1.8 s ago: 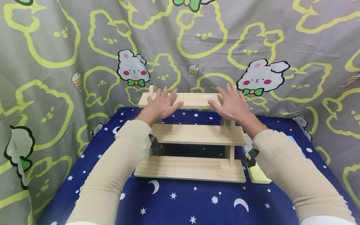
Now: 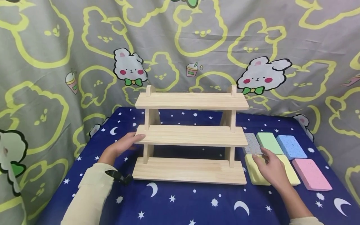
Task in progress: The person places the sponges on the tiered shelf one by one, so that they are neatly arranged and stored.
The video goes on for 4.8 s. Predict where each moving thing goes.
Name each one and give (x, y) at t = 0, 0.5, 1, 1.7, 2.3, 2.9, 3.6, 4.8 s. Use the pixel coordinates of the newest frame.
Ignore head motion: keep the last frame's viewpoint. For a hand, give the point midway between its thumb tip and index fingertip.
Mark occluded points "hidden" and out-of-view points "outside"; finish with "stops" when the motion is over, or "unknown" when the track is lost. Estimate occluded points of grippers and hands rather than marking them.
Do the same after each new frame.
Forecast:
yellow sponge: (256, 170) (256, 170) (258, 168) (257, 167) (258, 168) (272, 157) (283, 139) (266, 108)
right hand: (260, 152) (265, 167) (266, 173) (262, 176) (265, 175) (280, 164) (292, 142) (275, 110)

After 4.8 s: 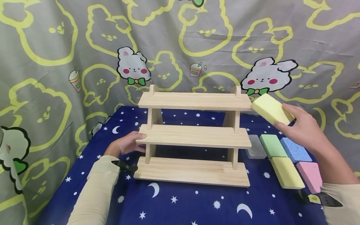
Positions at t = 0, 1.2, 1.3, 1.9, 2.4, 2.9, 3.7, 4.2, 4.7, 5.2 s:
yellow sponge: (272, 110) (212, 101) (209, 100) (192, 99) (179, 97) (174, 96) stops
right hand: (281, 112) (218, 101) (215, 101) (197, 98) (184, 95) (178, 95) (179, 95) (192, 94) (213, 97) (239, 104)

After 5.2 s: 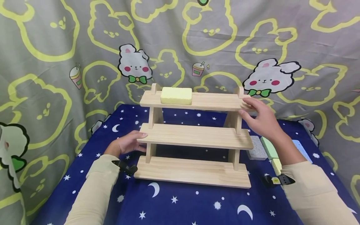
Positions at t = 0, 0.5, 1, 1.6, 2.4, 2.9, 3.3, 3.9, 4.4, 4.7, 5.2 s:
gray speckled sponge: (257, 148) (257, 148) (257, 148) (257, 148) (256, 146) (258, 143) (264, 137) (276, 115) (265, 100) (246, 97) (227, 100)
right hand: (243, 105) (263, 115) (263, 135) (261, 149) (258, 152) (263, 150) (271, 142) (285, 118) (273, 101) (255, 101) (235, 102)

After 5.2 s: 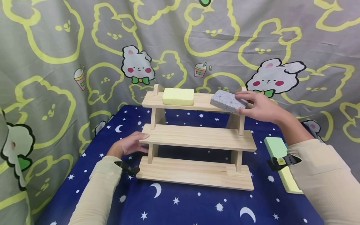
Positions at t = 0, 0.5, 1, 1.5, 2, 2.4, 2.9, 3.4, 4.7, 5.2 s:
gray speckled sponge: (229, 101) (224, 100) stops
right hand: (237, 103) (232, 101) (230, 98) (229, 97) (229, 96) (231, 96) (240, 97) (258, 102) (277, 131) (283, 140)

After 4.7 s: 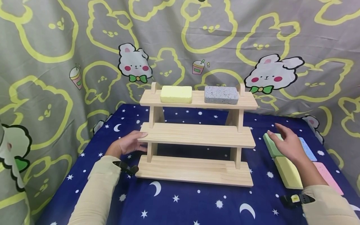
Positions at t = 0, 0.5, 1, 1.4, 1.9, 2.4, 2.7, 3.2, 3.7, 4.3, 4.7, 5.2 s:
green sponge: (273, 145) (273, 145) (277, 144) (277, 144) (275, 144) (275, 143) (276, 142) (278, 138) (276, 132) (266, 130) (254, 132) (221, 132)
right hand: (276, 127) (281, 137) (285, 144) (285, 146) (281, 149) (283, 148) (285, 146) (286, 142) (285, 135) (276, 133) (263, 135) (230, 136)

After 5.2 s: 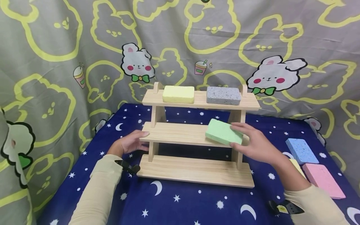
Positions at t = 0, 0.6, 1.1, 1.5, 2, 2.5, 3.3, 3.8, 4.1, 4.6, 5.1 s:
green sponge: (224, 133) (201, 132) (186, 131) (179, 130) (173, 130) stops
right hand: (232, 136) (207, 134) (191, 132) (183, 131) (178, 131) (177, 131) (184, 132) (199, 134) (208, 134) (222, 136) (239, 138)

